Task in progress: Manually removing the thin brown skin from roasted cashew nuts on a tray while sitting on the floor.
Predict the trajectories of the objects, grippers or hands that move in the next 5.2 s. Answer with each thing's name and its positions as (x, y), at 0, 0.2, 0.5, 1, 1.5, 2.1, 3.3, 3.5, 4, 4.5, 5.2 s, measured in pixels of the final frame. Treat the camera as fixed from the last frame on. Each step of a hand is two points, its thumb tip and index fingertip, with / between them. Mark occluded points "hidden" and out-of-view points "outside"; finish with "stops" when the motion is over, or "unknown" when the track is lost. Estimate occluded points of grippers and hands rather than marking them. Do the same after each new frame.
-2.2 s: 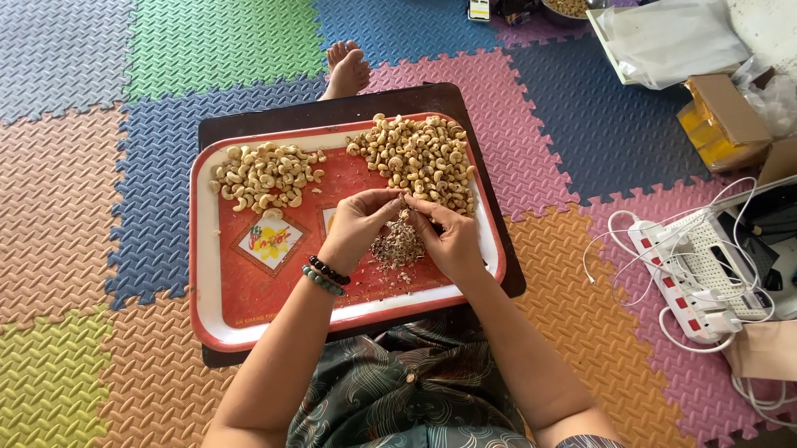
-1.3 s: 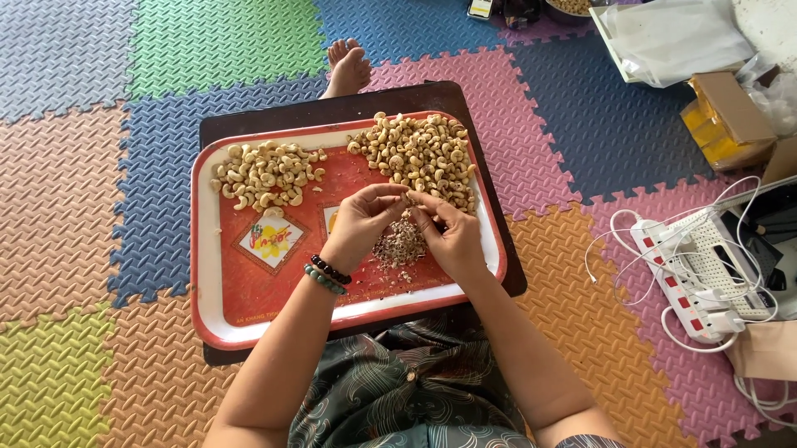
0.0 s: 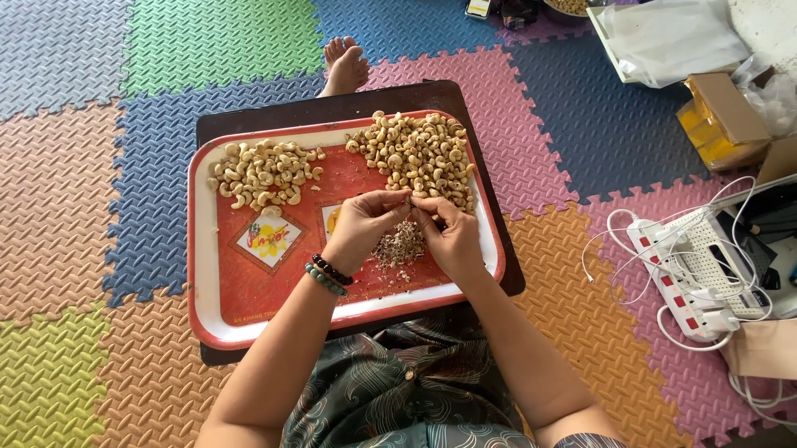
left hand: (411, 208)/(407, 192) (412, 208)/(408, 193) (408, 208)/(404, 193) (405, 203)/(401, 192) (408, 205)/(404, 193) (407, 210)/(403, 198) (404, 202)/(399, 181) (405, 205)/(398, 183) (408, 203)/(401, 185) (407, 208)/(402, 187) (386, 213)/(382, 206)

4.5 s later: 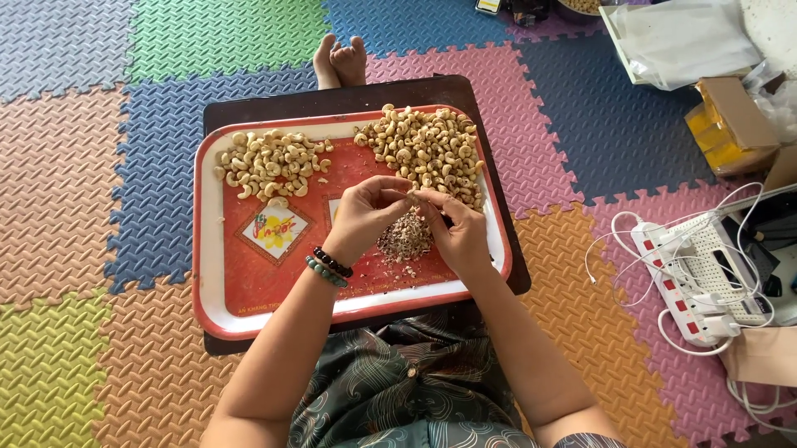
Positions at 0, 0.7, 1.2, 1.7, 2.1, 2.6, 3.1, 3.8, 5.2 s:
left hand: (412, 204)/(407, 183) (389, 209)/(386, 202) (406, 203)/(407, 185) (403, 196)/(403, 190) (412, 200)/(410, 194) (406, 200)/(407, 186) (401, 195)/(402, 189) (401, 195)/(405, 192) (395, 184)/(401, 174)

